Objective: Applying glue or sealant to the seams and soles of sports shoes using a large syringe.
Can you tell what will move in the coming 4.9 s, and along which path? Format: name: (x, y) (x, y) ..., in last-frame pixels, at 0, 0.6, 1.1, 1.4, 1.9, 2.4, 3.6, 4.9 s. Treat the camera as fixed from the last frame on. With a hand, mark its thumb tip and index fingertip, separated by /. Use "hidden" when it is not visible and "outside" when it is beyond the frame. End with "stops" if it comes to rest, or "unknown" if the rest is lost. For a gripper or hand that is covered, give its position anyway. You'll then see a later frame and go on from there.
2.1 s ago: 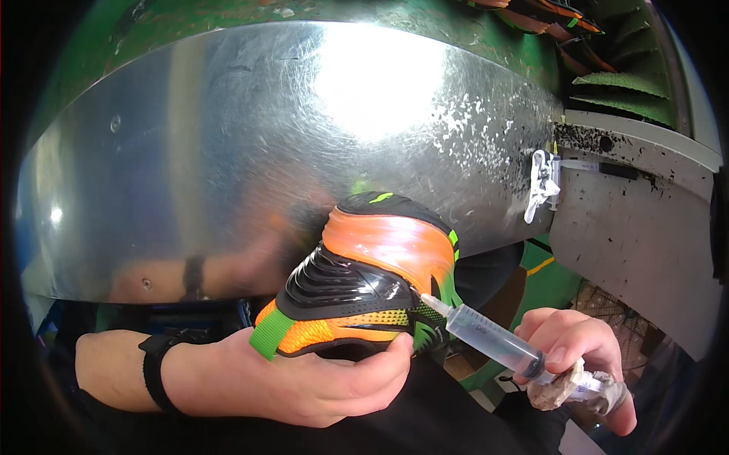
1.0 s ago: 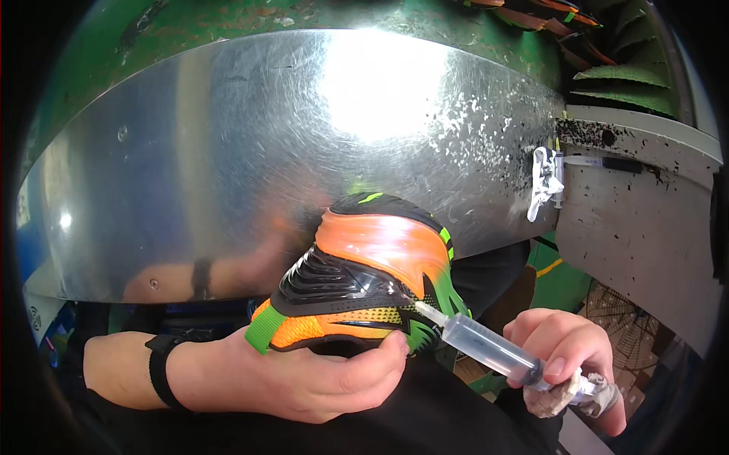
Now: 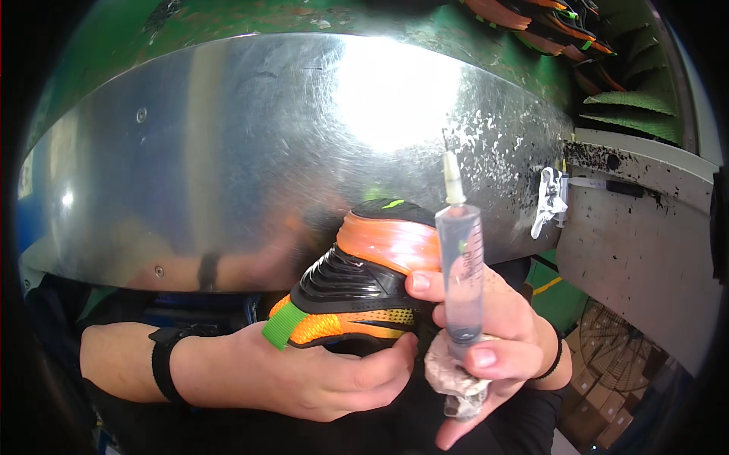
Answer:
large clear glue syringe: (462, 298) (541, 207) (548, 225) (532, 230) (517, 228) (497, 221) hidden hidden
black, green and orange sports shoe: (364, 279) (367, 282) (371, 267) (419, 111) hidden outside stops
black, green and orange sports shoe: hidden hidden hidden hidden hidden hidden (467, 337) (505, 368)
black, green and orange sports shoe with round tag: hidden hidden hidden hidden hidden hidden (465, 324) (494, 358)
left hand: (340, 333)/(383, 345) (343, 327)/(394, 355) (369, 355)/(413, 358) unknown
right hand: (444, 442)/(479, 363) (575, 353)/(561, 166) (487, 307)/(551, 203) (463, 283)/(533, 219) (449, 288)/(500, 217) (440, 259)/(487, 188) (439, 327)/(444, 327) (495, 381)/(494, 376)

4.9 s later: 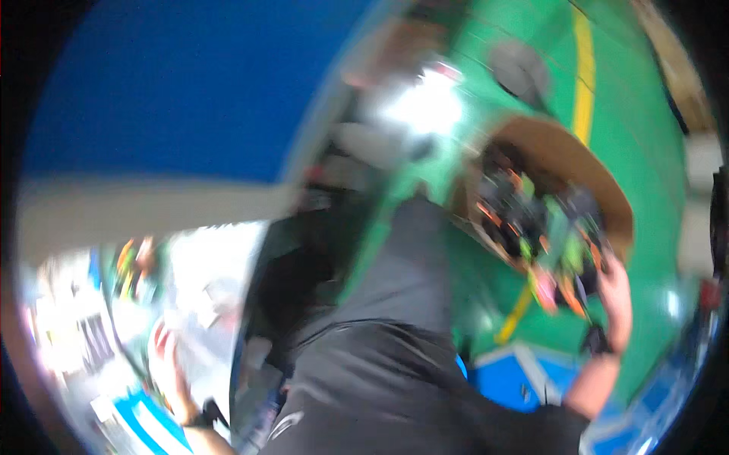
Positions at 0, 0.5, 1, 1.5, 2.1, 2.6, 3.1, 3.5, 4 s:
large clear glue syringe: hidden (184, 315) (184, 315) (184, 315) (206, 312) (193, 320) (212, 328) (212, 373) (215, 369)
black, green and orange sports shoe: (581, 245) (262, 426) (178, 362) (180, 363) (180, 358) (195, 355) stops
black, green and orange sports shoe with round tag: (549, 253) (258, 383) (183, 394) (173, 382) stops
left hand: (177, 322)/(170, 306) (219, 435)/(184, 415) (209, 403)/(182, 392) (188, 414)/(164, 396) (187, 374)/(169, 358) (199, 374)/(182, 371) (205, 380)/(185, 372) stops
right hand: (593, 268)/(592, 258) outside/(290, 437) (217, 402)/(196, 398) (213, 308)/(182, 286) (242, 318)/(194, 291) (239, 355)/(205, 281) (253, 389)/(239, 284) (236, 429)/(211, 373) (239, 422)/(213, 374)

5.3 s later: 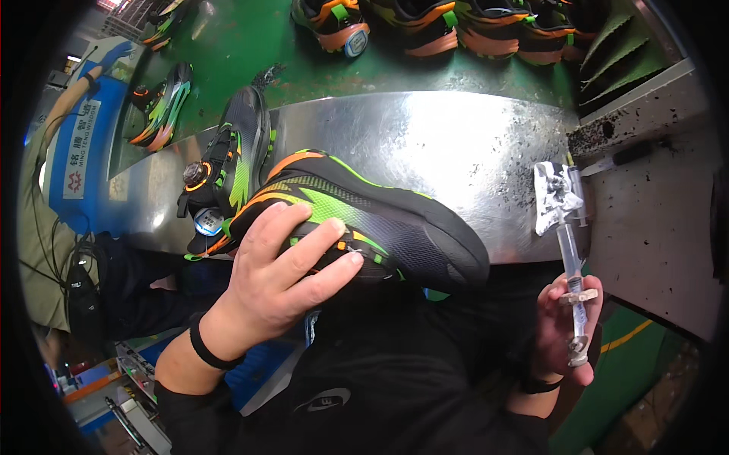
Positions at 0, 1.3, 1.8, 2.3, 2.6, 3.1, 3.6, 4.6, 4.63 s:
large clear glue syringe: (574, 284) (558, 275) (533, 265) (450, 262) (436, 256) (446, 257) (453, 271) (570, 259) (572, 260)
black, green and orange sports shoe: (359, 222) (383, 268) (379, 271) (372, 275) (376, 278) (375, 280) (373, 267) outside outside
left hand: (325, 268)/(352, 259) (375, 324)/(400, 332) (369, 332)/(394, 338) (366, 333)/(394, 339) (365, 337)/(393, 340) (367, 343)/(393, 344) (362, 334)/(387, 335) outside outside
right hand: (585, 396)/(588, 271) (580, 379)/(574, 256) (563, 349)/(553, 240) (613, 294)/(474, 248) (602, 255)/(452, 253) (623, 265)/(463, 247) (622, 337)/(471, 262) (608, 309)/(562, 255) (609, 322)/(564, 255)

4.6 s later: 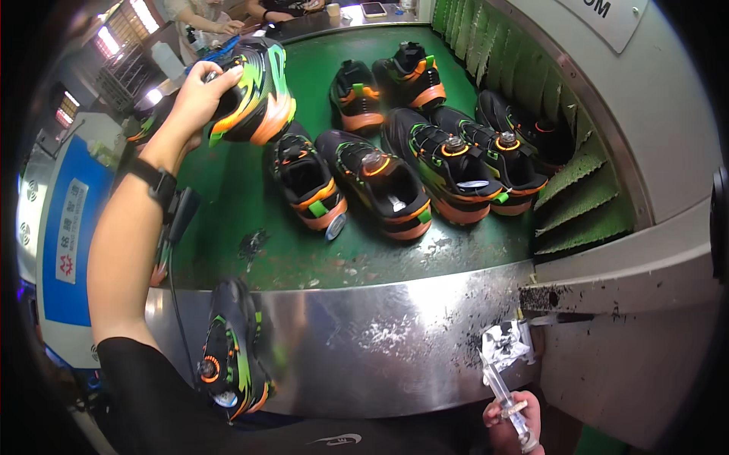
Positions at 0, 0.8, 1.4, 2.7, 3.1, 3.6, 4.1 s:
large clear glue syringe: (507, 404) (476, 413) (457, 397) (464, 402) (471, 411) (463, 402) (469, 404)
black, green and orange sports shoe with round tag: (231, 350) (232, 347) (261, 366) (322, 403) (345, 387) (328, 392) (329, 397)
left hand: (238, 72)/(226, 75) (231, 370)/(218, 329) (242, 394)/(229, 360) (292, 423)/(307, 421) (279, 412)/(294, 401) (289, 421)/(300, 411) (321, 429)/(335, 431)
right hand: (535, 444)/(506, 393) outside/(487, 393) outside/(478, 376) outside/(489, 371) outside/(489, 381) outside/(478, 381) outside/(491, 381)

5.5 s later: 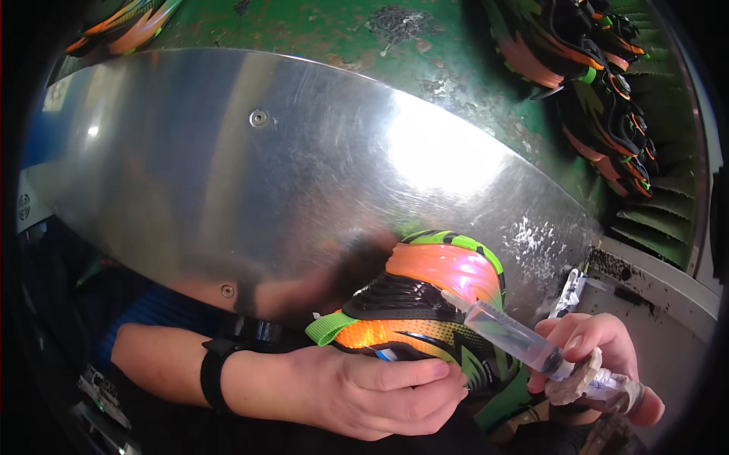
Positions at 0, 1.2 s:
large clear glue syringe: (533, 350) (610, 333)
black, green and orange sports shoe with round tag: (427, 313) (580, 8)
right hand: (654, 414)/(571, 342) (618, 401)/(619, 320)

